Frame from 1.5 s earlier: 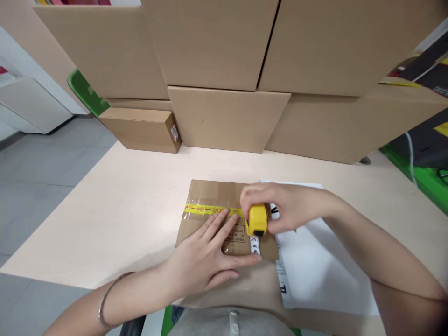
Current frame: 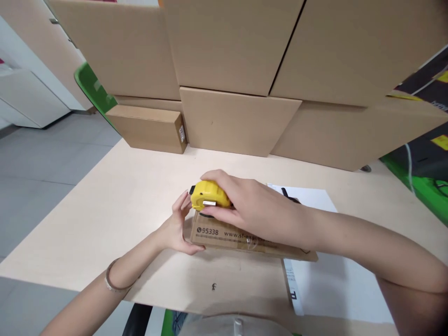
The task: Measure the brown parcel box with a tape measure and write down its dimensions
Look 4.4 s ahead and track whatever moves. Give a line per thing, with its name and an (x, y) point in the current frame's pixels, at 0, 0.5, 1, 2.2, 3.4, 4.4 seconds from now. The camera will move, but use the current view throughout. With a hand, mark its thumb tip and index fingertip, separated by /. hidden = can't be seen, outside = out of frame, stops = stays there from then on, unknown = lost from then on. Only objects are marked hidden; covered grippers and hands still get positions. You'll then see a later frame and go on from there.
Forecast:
yellow tape measure: (209, 196) (303, 204) (337, 215) (233, 231) (233, 225) (233, 225)
black pen: (285, 192) (285, 192) (285, 192) (285, 192) (331, 234) (328, 234)
left hand: (202, 251)/(182, 193) (202, 248)/(199, 203) (201, 244)/(199, 202) (209, 203)/(211, 190) (207, 201)/(209, 186) (207, 201)/(210, 190)
right hand: (202, 210)/(200, 187) (306, 218)/(292, 196) (343, 228)/(328, 201) (229, 224)/(226, 215) (286, 233)/(297, 237) (284, 234)/(296, 241)

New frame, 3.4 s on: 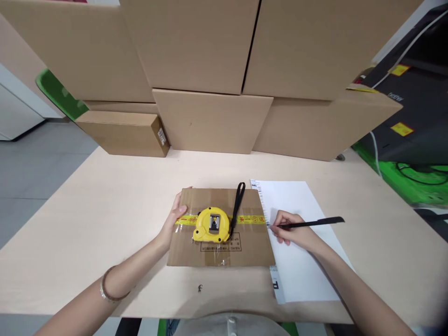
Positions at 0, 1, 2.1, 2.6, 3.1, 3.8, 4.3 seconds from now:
yellow tape measure: (213, 226) (213, 226) (213, 226) (213, 226) (213, 226) (221, 223) (230, 212)
black pen: (308, 223) (306, 224) (307, 223) (309, 218) (278, 200) (272, 194) (272, 194)
left hand: (187, 204)/(191, 188) (186, 204)/(191, 192) (186, 204)/(192, 194) (186, 205)/(192, 193) (184, 205)/(193, 193) (186, 218)/(195, 203) (189, 219)/(194, 203)
right hand: (268, 227)/(279, 230) (268, 229)/(279, 234) (269, 229)/(280, 233) (269, 225)/(280, 230) (278, 210)/(289, 228) (214, 241)/(221, 209) (220, 227)/(220, 199)

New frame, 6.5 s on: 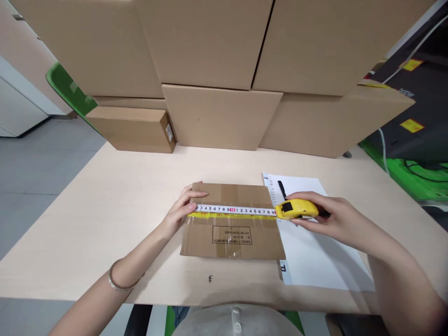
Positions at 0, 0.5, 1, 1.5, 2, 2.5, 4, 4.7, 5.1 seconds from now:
brown SF parcel box with yellow tape: (233, 221) (232, 220) (233, 222) (232, 220) (232, 220) (232, 220) (234, 216) (245, 222) (246, 215)
yellow tape measure: (297, 209) (296, 206) (236, 198) (261, 214) (272, 244) (259, 171) (306, 211) (207, 198) (253, 202)
left hand: (195, 203)/(205, 196) (196, 202)/(205, 196) (179, 196)/(204, 196) (198, 218)/(203, 188) (246, 280)/(246, 256) (255, 292)/(275, 259) (190, 192)/(201, 181) (199, 244)/(183, 189) (198, 244)/(194, 200)
right hand: (293, 219)/(284, 201) (292, 217)/(283, 200) (237, 207)/(221, 195) (268, 224)/(248, 208) (284, 243)/(266, 252) (268, 175)/(253, 174) (301, 212)/(301, 215) (204, 212)/(185, 195) (251, 216)/(231, 196)

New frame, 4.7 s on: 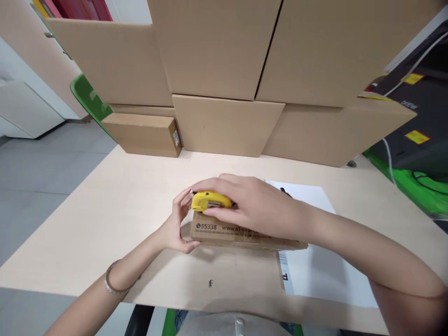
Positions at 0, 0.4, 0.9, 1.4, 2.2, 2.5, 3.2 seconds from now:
brown SF parcel box with yellow tape: (246, 226) (247, 219) (243, 217) (245, 217) (232, 231) stops
yellow tape measure: (211, 201) (254, 207) (323, 210) (277, 205) (233, 232) (226, 229) (233, 228)
black pen: (284, 191) (284, 191) (284, 191) (284, 191) (284, 191) (284, 191) (294, 200)
left hand: (201, 246)/(188, 190) (200, 246)/(199, 202) (198, 241)/(202, 205) (198, 241)/(198, 201) (199, 196)/(208, 193) stops
right hand: (208, 212)/(191, 196) (253, 218)/(233, 199) (326, 221)/(311, 205) (279, 216)/(259, 196) (227, 240)/(225, 214) (220, 232)/(220, 217) (290, 211)/(299, 222)

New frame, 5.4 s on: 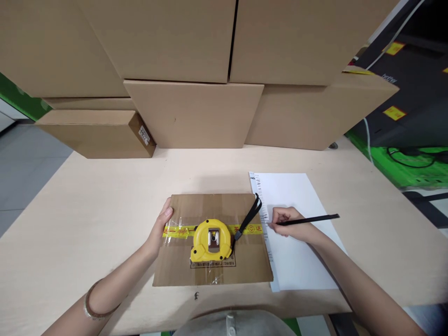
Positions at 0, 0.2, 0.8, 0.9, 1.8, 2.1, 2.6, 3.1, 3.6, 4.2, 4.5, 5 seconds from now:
yellow tape measure: (212, 241) (212, 241) (212, 241) (212, 241) (209, 244) (176, 222) (203, 223) (241, 219) (280, 215) (194, 225) (260, 272) (251, 240)
black pen: (307, 220) (307, 221) (281, 199) (275, 199) (254, 221) stops
right hand: (268, 228)/(280, 227) (267, 227)/(280, 227) (268, 216)/(283, 224) (268, 208)/(286, 222) (201, 267)/(204, 225) (171, 244)/(161, 213) (195, 238)/(189, 211) unknown

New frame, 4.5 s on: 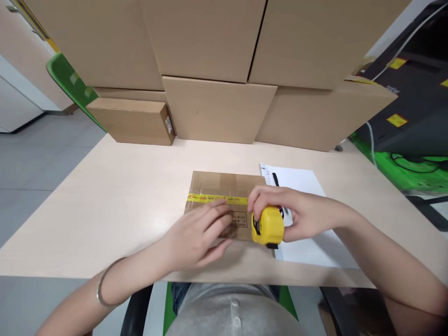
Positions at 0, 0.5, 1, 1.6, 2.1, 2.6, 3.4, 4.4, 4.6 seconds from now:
brown SF parcel box with yellow tape: (227, 205) (227, 205) (227, 205) (227, 205) (227, 205) (228, 207) (239, 204) stops
yellow tape measure: (268, 226) (260, 207) (249, 161) (249, 162) (258, 218) (286, 195) (219, 176) (212, 186) (285, 186)
left hand: (227, 242)/(238, 224) (242, 273)/(260, 241) (243, 271)/(259, 237) (243, 268)/(260, 238) (246, 278)/(255, 236) (189, 175)/(206, 171) (198, 232)/(178, 173) unknown
right hand: (272, 232)/(258, 224) (267, 209)/(250, 204) (244, 158)/(237, 152) (246, 163)/(238, 155) (270, 221)/(251, 214) (280, 196)/(284, 186) (215, 188)/(215, 169) (205, 197)/(207, 185) (279, 196)/(278, 187)

